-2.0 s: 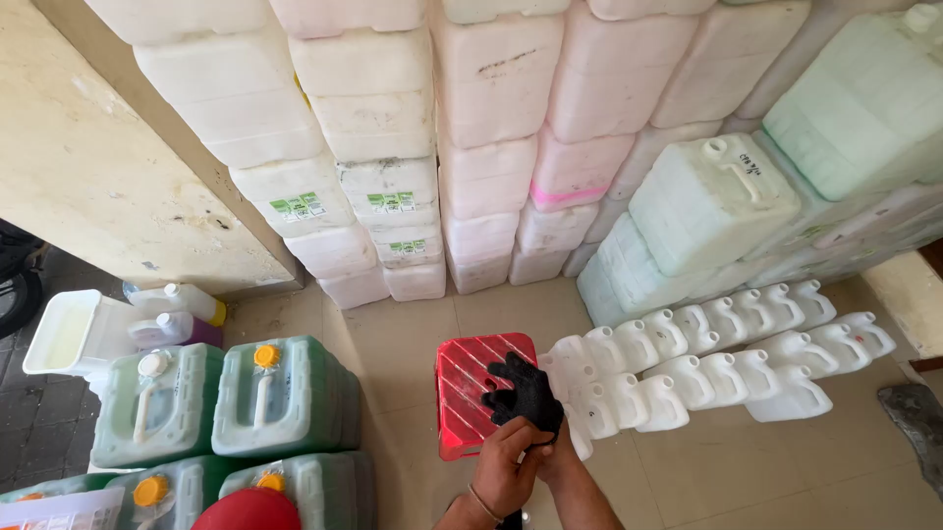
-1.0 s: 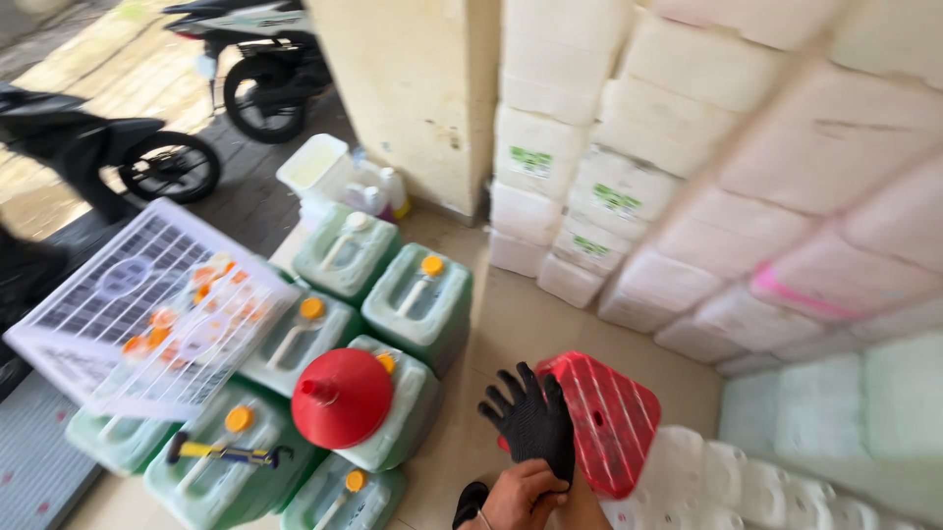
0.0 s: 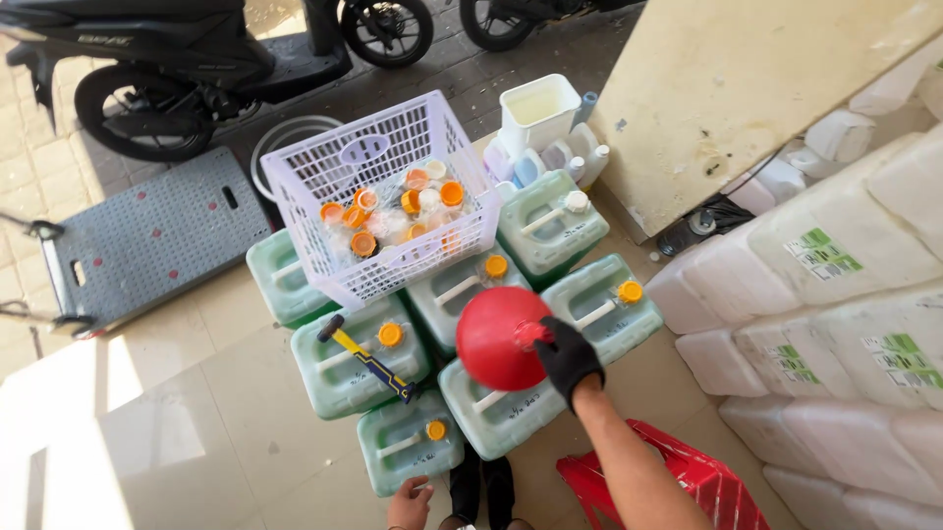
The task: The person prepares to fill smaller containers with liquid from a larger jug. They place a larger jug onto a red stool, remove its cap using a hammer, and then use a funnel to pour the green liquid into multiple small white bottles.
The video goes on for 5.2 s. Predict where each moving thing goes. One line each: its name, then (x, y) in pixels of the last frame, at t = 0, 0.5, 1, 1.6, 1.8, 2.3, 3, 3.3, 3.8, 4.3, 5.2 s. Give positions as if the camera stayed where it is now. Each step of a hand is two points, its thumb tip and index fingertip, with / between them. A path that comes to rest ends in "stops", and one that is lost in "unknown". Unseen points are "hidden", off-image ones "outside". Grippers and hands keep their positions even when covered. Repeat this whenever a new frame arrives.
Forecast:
red plastic funnel: (505, 337) (557, 310) (534, 307) stops
large jug of green liquid: (410, 443) (410, 443) (410, 443) (386, 441) (393, 437) (440, 500) outside outside outside outside outside
orange screw cap: (436, 430) (436, 430) (436, 430) (424, 430) (430, 426) (490, 508) outside outside outside outside hidden
left hand: (438, 478)/(432, 468) outside (374, 516)/(379, 506) (376, 461)/(377, 449) (383, 460)/(385, 450) outside/(440, 520) outside outside outside outside/(760, 484) (394, 471)/(392, 470)
right hand: (540, 342)/(547, 320) (579, 301)/(596, 272) (413, 478)/(412, 472) (394, 451)/(390, 445) (398, 456)/(399, 454) outside/(436, 528) outside outside outside outside (517, 472)/(518, 462)

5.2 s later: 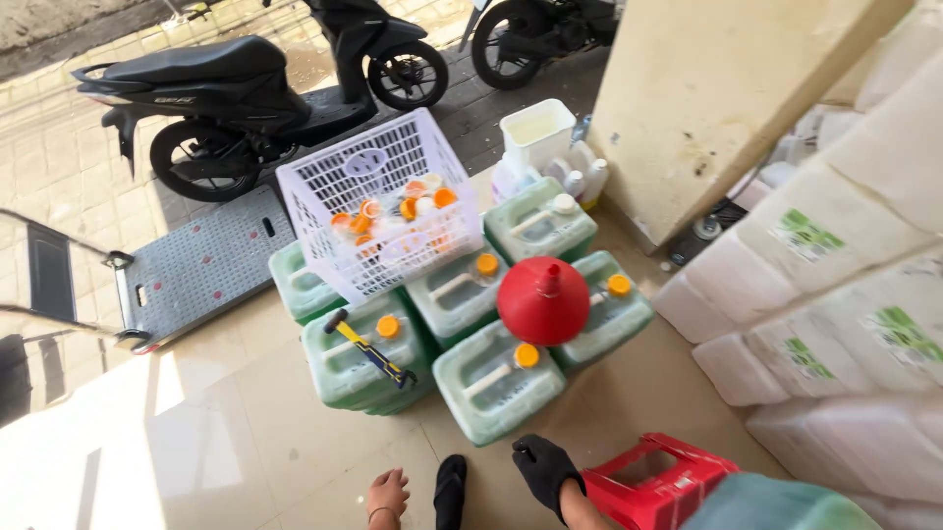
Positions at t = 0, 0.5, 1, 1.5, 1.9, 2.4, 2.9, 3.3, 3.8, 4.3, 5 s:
large jug of green liquid: (751, 508) (751, 508) (751, 508) outside outside outside outside outside outside stops
yellow and blue handled hammer: (368, 349) (368, 348) outside outside outside outside outside outside outside outside outside
left hand: (402, 461)/(402, 462) (394, 351)/(399, 359) outside outside outside outside stops
right hand: (517, 457)/(520, 448) (485, 467)/(487, 459) outside outside outside outside outside outside outside outside outside

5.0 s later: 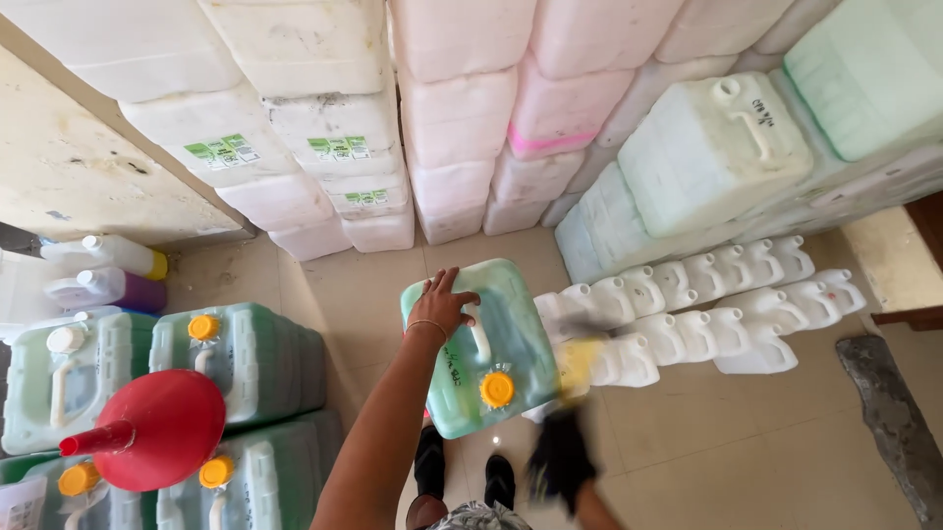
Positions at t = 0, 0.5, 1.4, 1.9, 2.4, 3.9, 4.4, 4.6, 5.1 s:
yellow and blue handled hammer: (569, 395) (569, 391) (537, 390) (533, 383) (529, 375) (446, 423) outside outside (122, 524)
orange screw cap: (497, 389) (500, 394) (493, 380) (493, 375) (491, 376) (425, 417) outside outside outside
left hand: (473, 327)/(478, 302) (490, 411)/(508, 373) (502, 387)/(473, 383) (504, 383)/(473, 372) (503, 378)/(471, 389) (395, 412)/(416, 398) outside outside outside
right hand: (542, 421)/(549, 409) (551, 406)/(554, 398) (516, 395)/(522, 383) (517, 393)/(521, 382) (510, 386)/(516, 374) (433, 429)/(442, 414) outside/(279, 516) (236, 522)/(230, 493) (211, 493)/(198, 469)

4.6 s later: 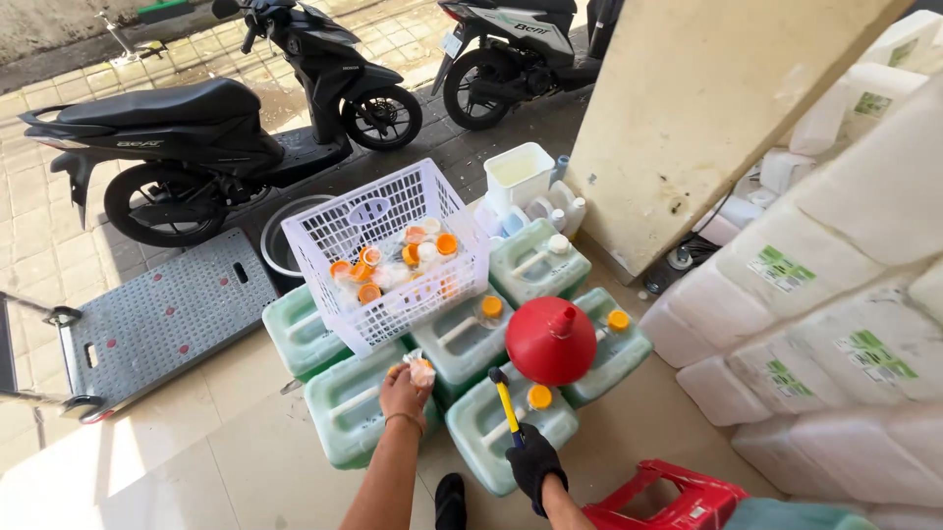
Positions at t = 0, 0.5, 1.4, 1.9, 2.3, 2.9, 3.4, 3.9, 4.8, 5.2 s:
red plastic funnel: (551, 340) (551, 340) (551, 340) (551, 340) (551, 340) (551, 340) (551, 340) (551, 340) (548, 332) (572, 392)
yellow and blue handled hammer: (513, 427) (491, 387) (479, 398) stops
orange screw cap: (420, 370) (395, 279) hidden hidden hidden hidden hidden hidden hidden hidden
left hand: (407, 369)/(407, 364) (378, 285)/(366, 280) outside outside outside outside outside outside (529, 456)/(535, 455) (508, 439)/(541, 453)
right hand: (511, 450)/(518, 428) (497, 408)/(501, 385) outside outside outside outside outside outside (557, 314)/(572, 290) (633, 472)/(649, 463)

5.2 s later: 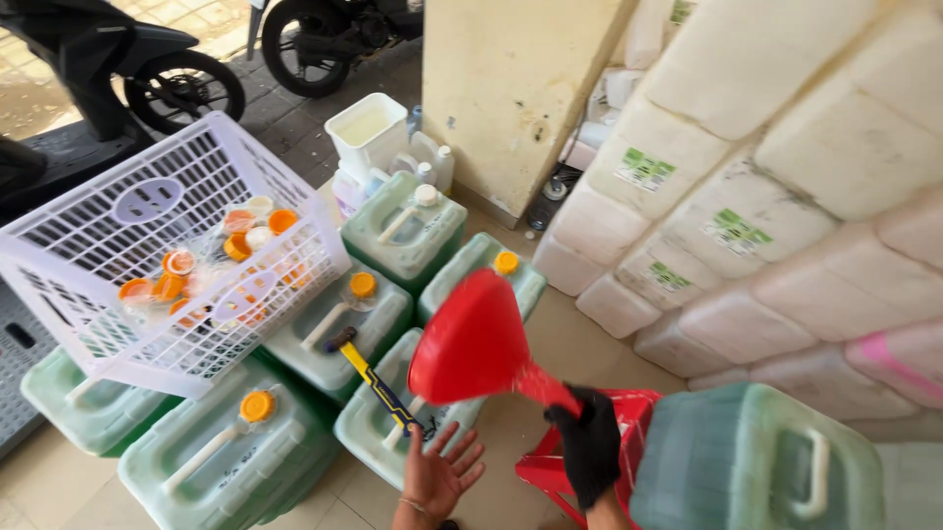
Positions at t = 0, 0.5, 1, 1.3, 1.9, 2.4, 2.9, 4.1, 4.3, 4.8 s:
red plastic funnel: (474, 346) (535, 513) (558, 526) outside outside outside outside outside outside outside
left hand: (415, 426)/(458, 425) outside/(485, 505) outside/(505, 512) outside/(508, 514) outside/(516, 516) outside/(525, 523) outside outside outside (563, 525)/(552, 504)
right hand: (557, 412)/(572, 396) outside outside outside outside outside outside outside outside (844, 526)/(834, 511)

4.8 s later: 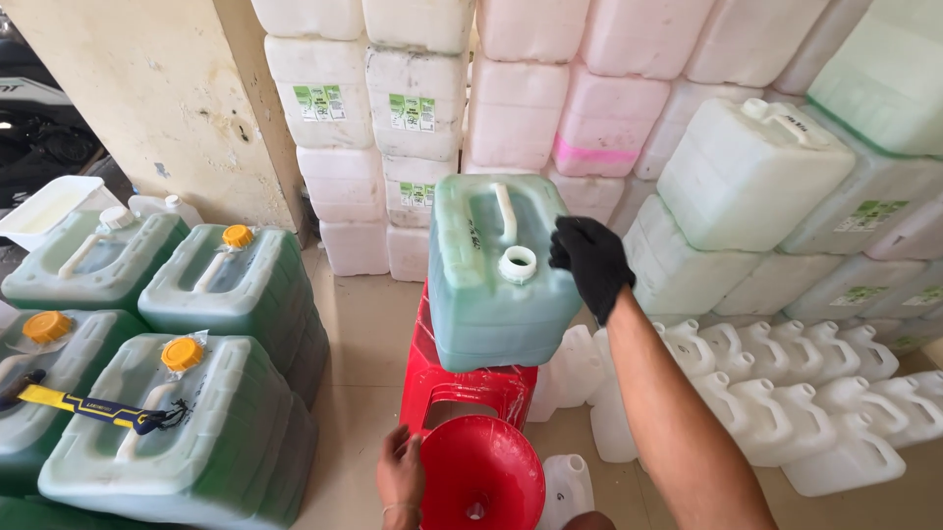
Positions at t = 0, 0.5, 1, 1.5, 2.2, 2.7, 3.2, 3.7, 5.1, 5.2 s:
red plastic funnel: (476, 478) (476, 478) (476, 478) (476, 478) (484, 491) (488, 505) (488, 510) (494, 517) (493, 503) (493, 502)
large jug of green liquid: (502, 269) (503, 282) (497, 273) (502, 273) (503, 316) (503, 340) (503, 341) (503, 343) (495, 331) (498, 329)
left hand: (415, 438)/(403, 430) (462, 353)/(490, 364) (443, 330)/(472, 346) (441, 357)/(467, 361) (429, 500)/(424, 470) (437, 510)/(429, 474) (439, 511)/(431, 472) (444, 515)/(436, 473) stops
right hand: (564, 237)/(558, 235) (500, 224)/(495, 227) (494, 221)/(492, 220) (497, 247)/(499, 216) (505, 296)/(498, 294) (506, 327)/(496, 333) (517, 364)/(500, 365) (521, 395)/(513, 414) (505, 385)/(498, 409) (504, 387)/(497, 410)

